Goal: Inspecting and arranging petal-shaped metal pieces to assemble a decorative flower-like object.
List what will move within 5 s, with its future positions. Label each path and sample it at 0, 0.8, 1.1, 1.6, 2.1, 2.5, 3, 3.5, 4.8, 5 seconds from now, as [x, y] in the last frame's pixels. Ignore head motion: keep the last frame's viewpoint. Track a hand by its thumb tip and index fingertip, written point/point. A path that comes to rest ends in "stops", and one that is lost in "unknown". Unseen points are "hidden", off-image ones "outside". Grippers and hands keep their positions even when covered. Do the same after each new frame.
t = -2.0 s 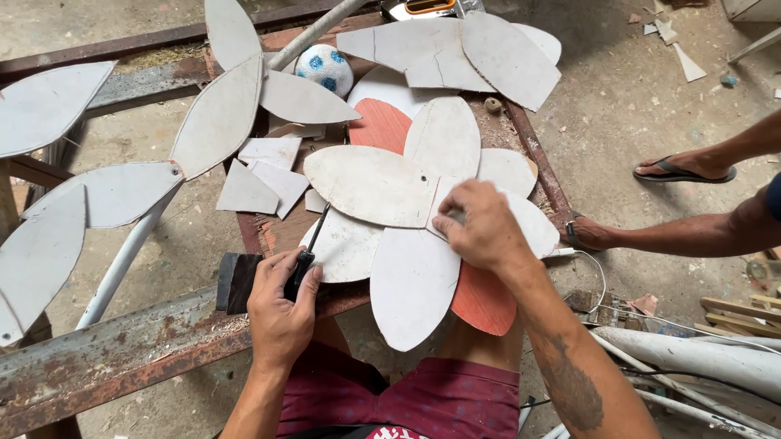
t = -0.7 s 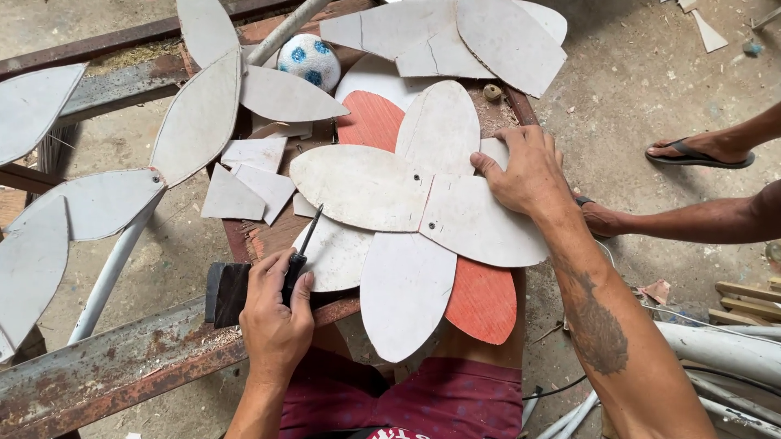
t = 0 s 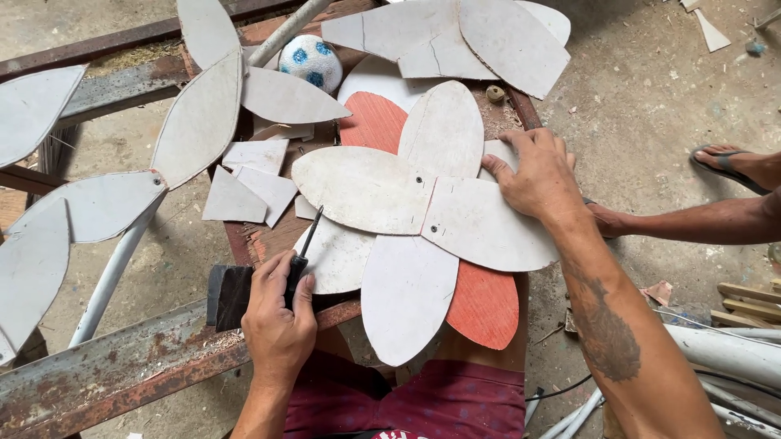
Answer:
white and red petal flower assembly: [423, 226] [414, 218] [423, 227] [423, 225] [432, 222] [432, 220] [440, 213] [441, 216] [426, 221] [437, 211]
black-handled screwdriver: [300, 259] [289, 194] [302, 242] [297, 241] [326, 255] [316, 265] [338, 285] [327, 282] [304, 278] [285, 275]
left hand: [306, 278]/[290, 252] [298, 208]/[281, 187] [314, 262]/[297, 236] [299, 257]/[291, 232] [334, 275]/[322, 253] [322, 284]/[308, 255] [341, 303]/[333, 272] [333, 301]/[324, 268] [309, 296]/[298, 268] [295, 287]/[283, 260]
right hand: [485, 158]/[501, 137] [509, 187]/[519, 187] [503, 161]/[507, 155] [521, 269]/[543, 266] [512, 245]/[529, 280] [505, 256]/[510, 289] [526, 221]/[529, 236] [527, 229]/[526, 239] [490, 289]/[488, 314] [538, 242]/[535, 263]

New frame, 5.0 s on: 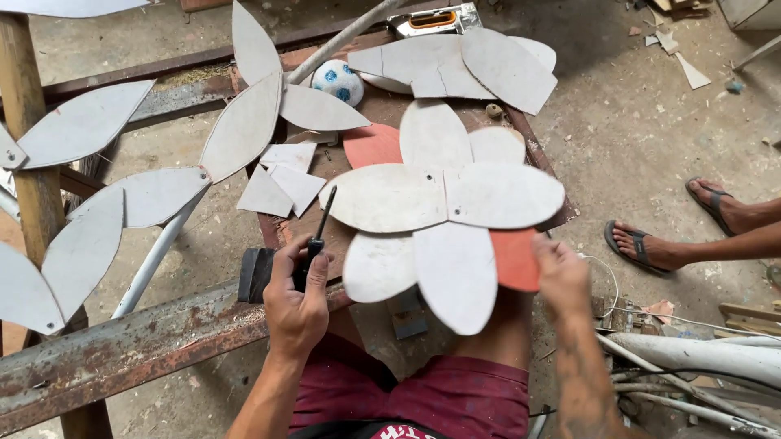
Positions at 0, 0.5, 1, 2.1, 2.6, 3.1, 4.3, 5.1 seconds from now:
white and red petal flower assembly: [444, 212] [446, 213] [444, 216] [438, 217] [431, 211] [428, 196] stops
black-handled screwdriver: [314, 245] [305, 319] [352, 324] [343, 350] [277, 358] [366, 149] [395, 135] [389, 134]
pair of overlapping white petals: [502, 71] [502, 71] [502, 71] [502, 71] [502, 71] [502, 71] [574, 93] [363, 240]
left hand: [322, 255]/[313, 234] [312, 343]/[302, 307] [360, 324]/[348, 287] [341, 368]/[339, 338] [266, 372]/[269, 342] [356, 159]/[361, 131] [388, 156]/[385, 132] [340, 268]/[278, 232]
right hand: [535, 239]/[533, 260] [548, 249]/[534, 257] [490, 282]/[466, 254] [447, 294]/[433, 280] [492, 305]/[467, 301] [558, 300]/[588, 295] [615, 122]/[617, 114] [463, 80]/[501, 23]

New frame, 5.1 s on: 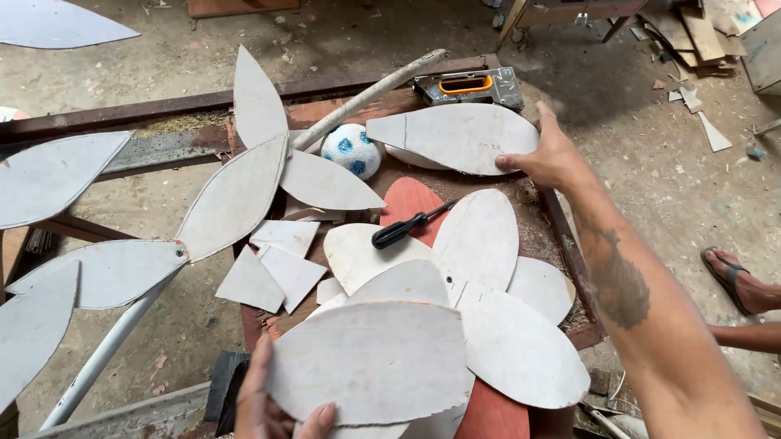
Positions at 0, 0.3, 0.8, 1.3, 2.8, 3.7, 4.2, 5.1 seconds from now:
pair of overlapping white petals: [366, 360] [300, 349] [463, 224] [486, 245] [450, 283] stops
long tapered white petal: [459, 138] [521, 106] [694, 283] [640, 393] [651, 384] [633, 425] outside outside
folded black sandpaper: [227, 388] [227, 388] [227, 388] [227, 388] [227, 388] [321, 435] [539, 419] outside
left hand: [336, 407]/[264, 343] [264, 410]/[167, 367] [427, 237]/[382, 179] [448, 250]/[443, 214] [272, 435]/[200, 382] outside/[309, 393] outside/[544, 407] outside/[359, 425]
right hand: [496, 163]/[545, 101] [603, 118]/[596, 112] [673, 362]/[668, 343] outside/[619, 438] [572, 437]/[592, 391] outside/[536, 399] outside/[568, 403] outside/[476, 432]

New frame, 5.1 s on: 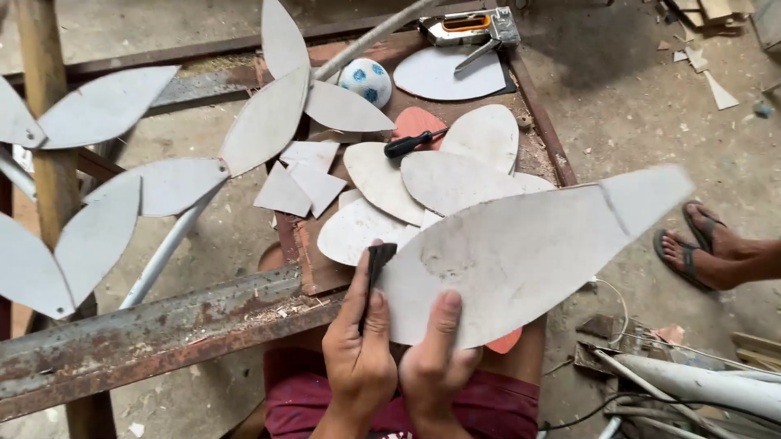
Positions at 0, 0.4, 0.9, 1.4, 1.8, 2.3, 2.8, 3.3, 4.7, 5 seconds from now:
long tapered white petal: [519, 259] [567, 216] [550, 222] [537, 216] [533, 243] [542, 189] [542, 195] [538, 230] [531, 217] [482, 210]
folded black sandpaper: [378, 263] [357, 268] [379, 287] [373, 269] [366, 258] [333, 273] [391, 281] [376, 225] [389, 213] [391, 227]
left hand: [381, 299]/[366, 255] [353, 299]/[350, 241] [381, 323]/[365, 246] [375, 305]/[355, 241] [367, 308]/[364, 234] [332, 305]/[325, 236] [380, 306]/[371, 239] [378, 278]/[364, 217] [379, 254]/[379, 195] [403, 282]/[391, 212]
right hand: [449, 298]/[462, 273] [477, 243]/[494, 223] [455, 252]/[481, 225] [460, 268]/[470, 260] [449, 278]/[466, 280] [476, 228]/[466, 215] [436, 216]/[488, 231] [415, 264]/[415, 241] [452, 267]/[469, 228] [453, 276]/[458, 251]

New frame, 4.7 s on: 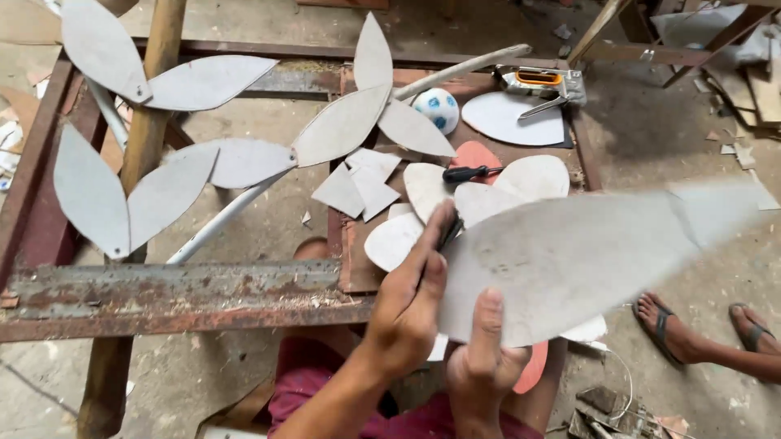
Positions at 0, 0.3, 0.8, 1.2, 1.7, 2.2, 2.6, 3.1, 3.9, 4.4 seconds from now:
long tapered white petal: [580, 262] [527, 248] [517, 234] [513, 228] [509, 243] [509, 258] [511, 255] [503, 246] [496, 324] [477, 385]
folded black sandpaper: [450, 229] [448, 242] [450, 267] [444, 265] [436, 262] hidden hidden hidden [452, 272] [507, 334]
left hand: [438, 262]/[442, 211] [450, 294]/[451, 229] [454, 298]/[446, 236] [458, 308]/[444, 246] [422, 300]/[419, 236] [461, 277]/[467, 204] [474, 262]/[476, 200] [459, 256]/[461, 204] [435, 293]/[474, 264] [440, 338]/[512, 315]
right hand: [498, 291]/[515, 261] [488, 302]/[494, 281] [515, 294]/[533, 257] [512, 288]/[530, 260] [520, 289]/[535, 256] [511, 312]/[523, 278] [512, 303]/[530, 271] [517, 286]/[520, 257] [526, 326]/[625, 280] [486, 355]/[479, 335]

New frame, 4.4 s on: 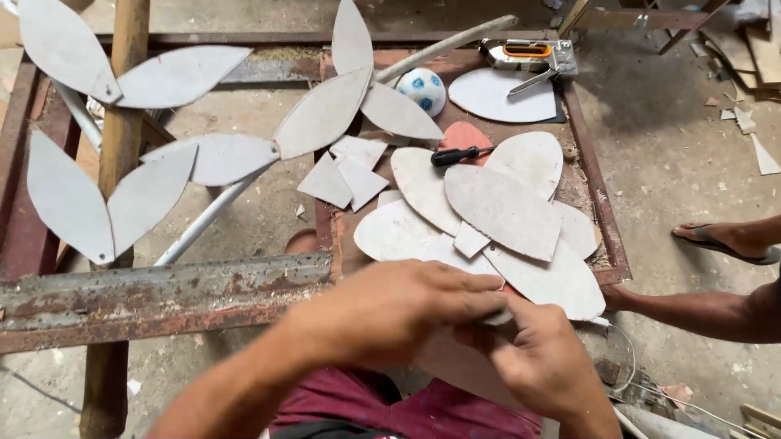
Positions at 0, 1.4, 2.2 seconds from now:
long tapered white petal: [470, 366] [495, 310] [561, 283]
folded black sandpaper: [494, 315] [479, 251] [444, 337]
left hand: [428, 322]/[499, 295] [457, 301]/[479, 244] [423, 366]/[436, 310]
right hand: [478, 336]/[471, 317] [549, 241]/[544, 229] [670, 240]/[661, 229]

